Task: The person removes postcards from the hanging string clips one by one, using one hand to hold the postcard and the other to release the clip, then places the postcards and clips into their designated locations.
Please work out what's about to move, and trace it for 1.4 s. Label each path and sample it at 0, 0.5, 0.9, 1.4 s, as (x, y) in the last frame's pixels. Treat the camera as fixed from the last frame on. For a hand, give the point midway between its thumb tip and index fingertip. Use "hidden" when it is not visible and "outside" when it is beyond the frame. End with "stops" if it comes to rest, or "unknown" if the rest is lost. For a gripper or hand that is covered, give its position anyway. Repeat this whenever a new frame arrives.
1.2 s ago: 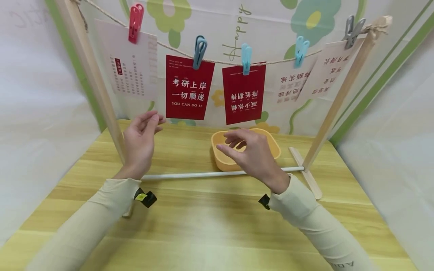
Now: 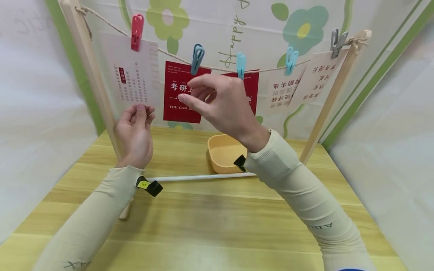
red clothespin: (137, 32) (137, 32) (137, 32) (137, 22)
left hand: (141, 102) (136, 99) (132, 97) (132, 97)
right hand: (182, 94) (162, 56) (151, 42) (141, 23)

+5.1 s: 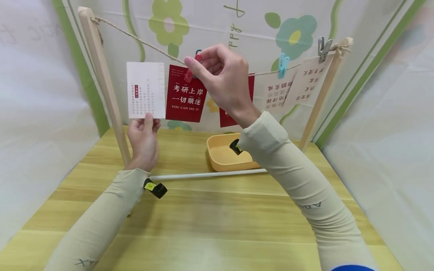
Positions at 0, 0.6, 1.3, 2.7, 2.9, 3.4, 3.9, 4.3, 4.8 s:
white postcard with small red label: (146, 90) (151, 100) (155, 115) (162, 136) (162, 135) (163, 134) (162, 136) (162, 139) (164, 142)
red clothespin: (193, 69) (205, 89) (209, 116) (218, 145) (219, 145) (222, 141) (222, 143) (223, 146) (222, 150)
left hand: (148, 110) (151, 118) (155, 131) (162, 149) (162, 148) (162, 145) (161, 145) (161, 147) (163, 149)
right hand: (192, 59) (203, 84) (207, 113) (216, 144) (216, 144) (219, 140) (219, 143) (219, 146) (218, 151)

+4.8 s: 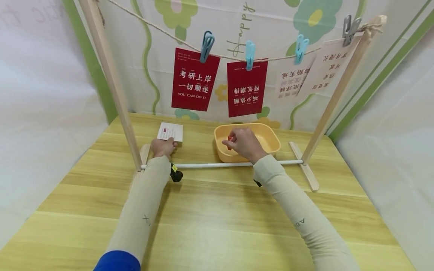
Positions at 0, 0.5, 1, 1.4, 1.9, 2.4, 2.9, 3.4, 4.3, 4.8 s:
left hand: (170, 139) (169, 140) (170, 142) (177, 141) (177, 140) (176, 140) (176, 135) (174, 133) (169, 124) (170, 118)
right hand: (226, 143) (226, 146) (227, 143) (227, 141) (226, 140) (226, 139) (227, 141) (227, 136) (226, 136) (228, 130)

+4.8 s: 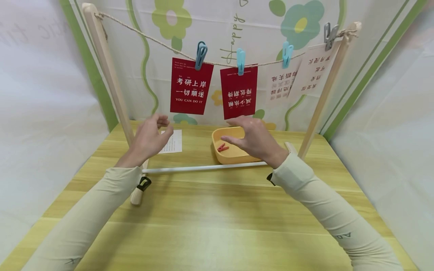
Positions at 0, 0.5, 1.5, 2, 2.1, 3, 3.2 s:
left hand: (168, 122) (168, 108) (172, 100) (171, 102) (172, 102) (174, 107) (175, 107)
right hand: (223, 131) (223, 116) (210, 85) (206, 71) (205, 67) (200, 47) (197, 50)

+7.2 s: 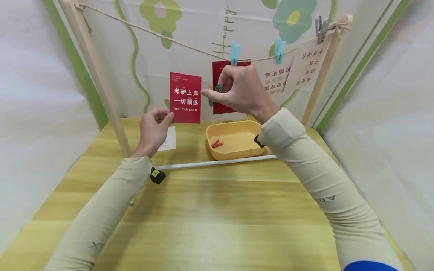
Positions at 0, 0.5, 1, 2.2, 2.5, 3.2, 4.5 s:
red YOU CAN DO IT postcard: (185, 98) (187, 104) (190, 114) (192, 132) (191, 137) (192, 144) (196, 149)
dark teal clothespin: (215, 95) (224, 107) (232, 117) (236, 131) (236, 135) (234, 138) (225, 140)
left hand: (171, 112) (173, 118) (177, 125) (180, 141) (181, 145) (182, 150) (177, 154)
right hand: (213, 91) (223, 104) (231, 115) (234, 131) (234, 136) (231, 141) (229, 140)

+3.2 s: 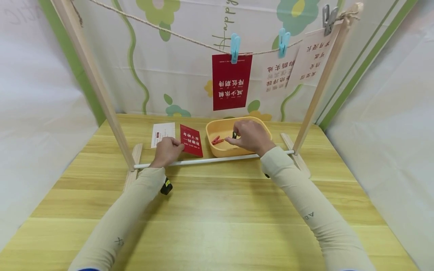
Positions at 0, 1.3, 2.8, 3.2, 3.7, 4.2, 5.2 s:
dark teal clothespin: (235, 135) (226, 137) stops
left hand: (181, 147) (176, 151) (186, 140) (193, 135) (201, 125) (210, 114) (213, 104)
right hand: (232, 138) (230, 137) (235, 132) (237, 130) (238, 126) (240, 124) (242, 118)

